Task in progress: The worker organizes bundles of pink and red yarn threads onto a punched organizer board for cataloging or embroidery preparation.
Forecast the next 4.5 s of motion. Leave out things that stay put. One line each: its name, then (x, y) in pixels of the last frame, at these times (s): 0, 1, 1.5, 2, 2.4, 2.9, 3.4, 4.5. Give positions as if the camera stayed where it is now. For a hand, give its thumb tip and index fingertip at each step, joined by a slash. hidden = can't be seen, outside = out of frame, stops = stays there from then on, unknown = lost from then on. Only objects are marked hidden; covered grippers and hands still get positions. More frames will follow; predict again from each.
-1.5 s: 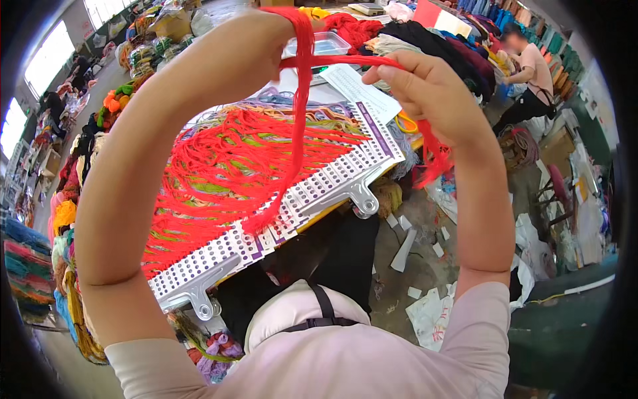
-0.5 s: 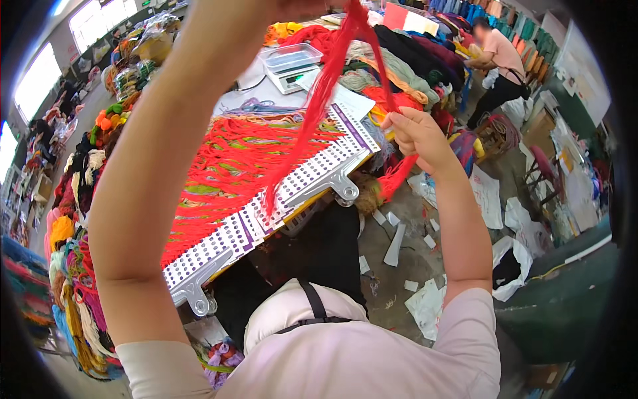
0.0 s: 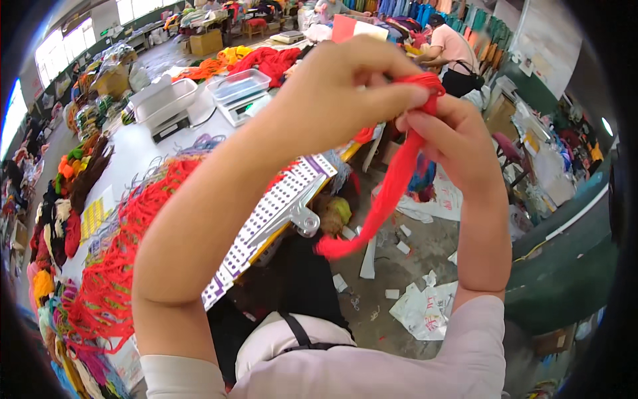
red yarn bundle: (414, 135) (353, 64) hidden hidden hidden hidden hidden hidden
magenta yarn skein: (88, 354) (88, 354) (88, 354) (88, 354) (88, 354) (88, 354) (64, 305) (86, 377)
left hand: (408, 99)/(407, 83) (256, 201)/(248, 185) (262, 190)/(253, 175) (128, 307)/(113, 300) (90, 341)/(81, 336) (88, 313)/(82, 310) (64, 304)/(56, 299) (90, 398)/(76, 382)
right hand: (410, 117)/(401, 116) (389, 94)/(388, 99) (339, 133)/(339, 125) unknown

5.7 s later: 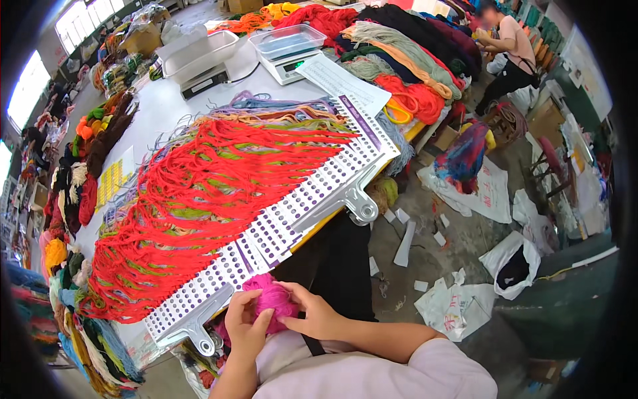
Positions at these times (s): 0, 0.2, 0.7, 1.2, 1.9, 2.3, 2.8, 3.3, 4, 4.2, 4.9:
magenta yarn skein: (269, 302) (274, 296) (283, 299) (294, 296) (283, 295) (261, 304) (261, 389) (215, 363) (220, 361) (217, 365) (216, 377)
large metal bulldog clip: (351, 196) (351, 196) (351, 196) (351, 196) (351, 196) (351, 196) (351, 196) (351, 196) (371, 222) (395, 226) (348, 205)
left hand: (273, 313)/(258, 291) (289, 316)/(261, 284) (278, 315)/(265, 289) (291, 318)/(284, 306) (237, 297)/(248, 307) (180, 314)/(188, 320) outside/(161, 365) (159, 397)/(154, 390) (195, 347)/(205, 342) (192, 350)/(201, 341) (194, 358)/(201, 347)
right hand: (279, 320)/(276, 285) (292, 311)/(282, 286) (287, 326)/(291, 283) (306, 302)/(304, 285) (314, 288)/(312, 292) (335, 278)/(331, 277) outside/(302, 385) (324, 265)/(316, 266) (390, 241)/(387, 243) (402, 239)/(396, 240) (356, 200)/(355, 203)

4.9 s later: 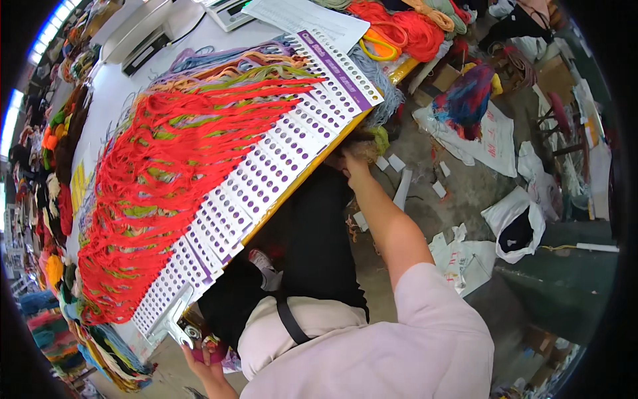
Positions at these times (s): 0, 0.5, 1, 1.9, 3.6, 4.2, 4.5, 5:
magenta yarn skein: (207, 353) (218, 367) (225, 315) (207, 359) (145, 353) (137, 349) (129, 348) (127, 346)
large metal bulldog clip: (171, 321) (212, 366) (413, 217) hidden hidden hidden hidden hidden
left hand: (181, 341)/(186, 328) (236, 371)/(221, 348) (231, 308)/(244, 307) (159, 381)/(163, 380) (135, 345)/(136, 327) (138, 345)/(133, 329) (132, 345)/(126, 330) (133, 346)/(124, 331)
right hand: (346, 149)/(345, 151) (269, 331)/(245, 306) (446, 239)/(444, 242) (376, 134)/(380, 130) (158, 343)/(157, 340) (146, 343)/(150, 342) (143, 341)/(143, 340) (133, 328)/(133, 329)

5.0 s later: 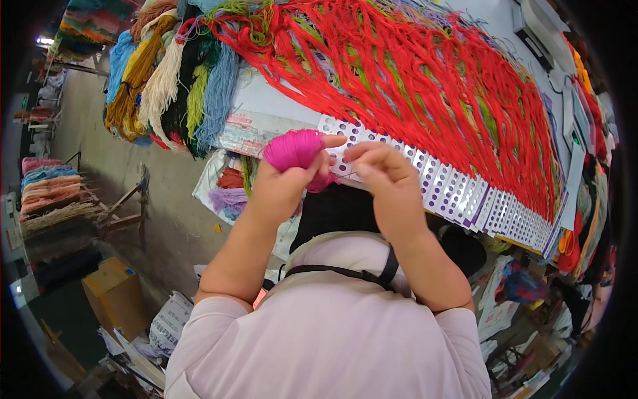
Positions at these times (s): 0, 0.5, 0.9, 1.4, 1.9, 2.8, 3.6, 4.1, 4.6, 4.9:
magenta yarn skein: (295, 153) (207, 146) (287, 114) (267, 108) (288, 115) (281, 127) (198, 157) (296, 122) (253, 111) (286, 114)
left hand: (313, 167)/(333, 141) (199, 134)/(209, 107) (315, 124)/(317, 121) (298, 110)/(300, 114) (324, 122)/(331, 125) (302, 98)/(342, 102) (164, 127)/(178, 97) (328, 134)/(330, 130) (290, 118)/(293, 120) (300, 113)/(312, 108)
right hand: (370, 165)/(367, 164) (580, 180)/(577, 178) (341, 119)/(343, 106) (337, 124)/(337, 107) (336, 124)/(335, 104) (311, 138)/(311, 129) (600, 233)/(598, 237) (353, 127)/(353, 117) (335, 135)/(336, 122) (340, 130)/(343, 116)

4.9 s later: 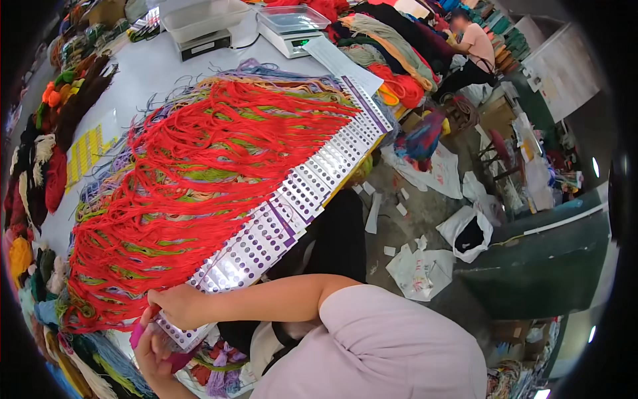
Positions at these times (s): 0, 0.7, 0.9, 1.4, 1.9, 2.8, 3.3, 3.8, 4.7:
magenta yarn skein: (145, 337) (110, 386) (105, 381) (153, 363) (154, 369) (151, 373) (154, 362) (156, 398) (154, 321)
left hand: (147, 328)/(148, 315) (62, 339)/(62, 332) (79, 342)/(75, 336) (134, 352)/(141, 323) (159, 360)/(143, 336) (163, 363)/(144, 333) (169, 355)/(146, 322) (131, 398)/(113, 376) (172, 306)/(176, 306)
right hand: (167, 313)/(158, 304) (171, 317)/(160, 307) (164, 326)/(156, 315) (162, 353)/(163, 350) (170, 355)/(173, 351) (179, 357)/(180, 353) (182, 337)/(179, 338) (315, 90)/(314, 91) (177, 297)/(166, 289)

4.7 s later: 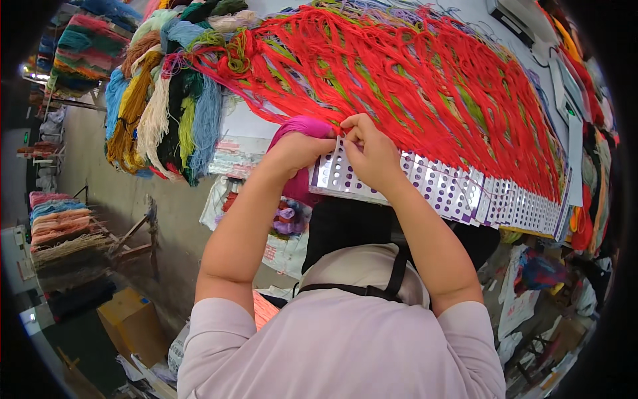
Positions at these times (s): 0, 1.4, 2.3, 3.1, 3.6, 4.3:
magenta yarn skein: (299, 133) (203, 90) (185, 183) (314, 134) (262, 123) (258, 134)
left hand: (333, 143)/(333, 146) (224, 83)/(234, 56) (151, 164)/(148, 145) (342, 148)/(340, 152) (295, 125)/(299, 121) (269, 101)/(273, 99)
right hand: (351, 143)/(350, 128) (334, 142)/(331, 130) unknown

